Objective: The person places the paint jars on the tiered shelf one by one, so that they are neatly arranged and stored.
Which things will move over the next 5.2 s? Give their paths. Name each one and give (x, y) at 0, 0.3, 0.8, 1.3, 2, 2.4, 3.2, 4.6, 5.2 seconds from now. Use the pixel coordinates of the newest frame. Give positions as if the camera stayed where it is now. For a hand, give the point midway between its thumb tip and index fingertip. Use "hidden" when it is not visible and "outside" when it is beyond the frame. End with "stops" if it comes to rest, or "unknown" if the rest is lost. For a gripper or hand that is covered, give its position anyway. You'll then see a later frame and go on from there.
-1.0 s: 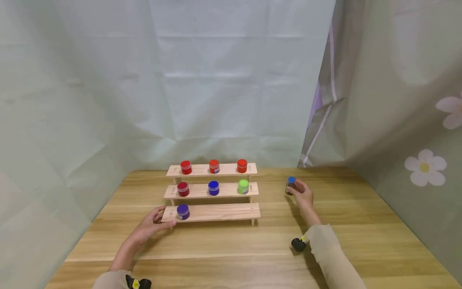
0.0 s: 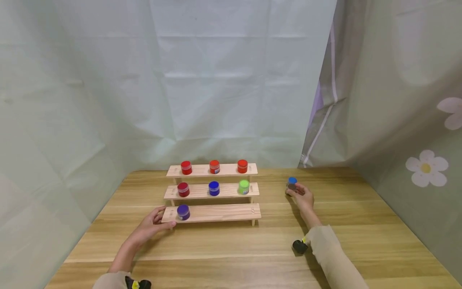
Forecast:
brown paint jar: (290, 189) (288, 189) (278, 186) (264, 183) (234, 194) (219, 205) (215, 211) stops
right hand: (285, 188) (282, 187) (272, 183) (259, 180) (226, 193) (211, 203) (206, 209) (255, 179) (284, 169)

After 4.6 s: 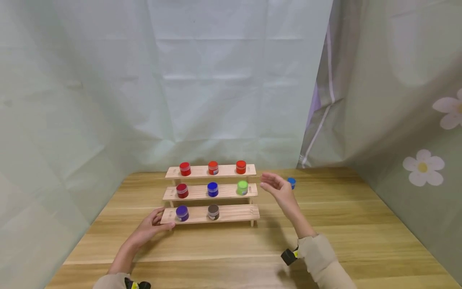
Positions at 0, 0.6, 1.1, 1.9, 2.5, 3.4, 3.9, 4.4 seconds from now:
right hand: (253, 180) (282, 169) (290, 175) (285, 180) (284, 182) (286, 183) (285, 181) (278, 176)

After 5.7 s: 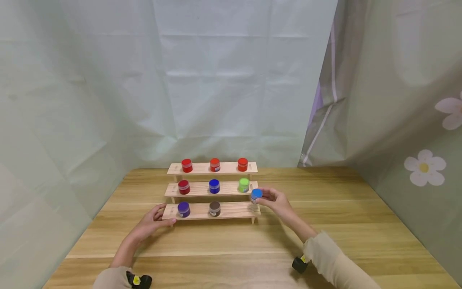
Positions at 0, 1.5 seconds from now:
light blue paint jar: (256, 196) (245, 207)
right hand: (249, 195) (237, 205)

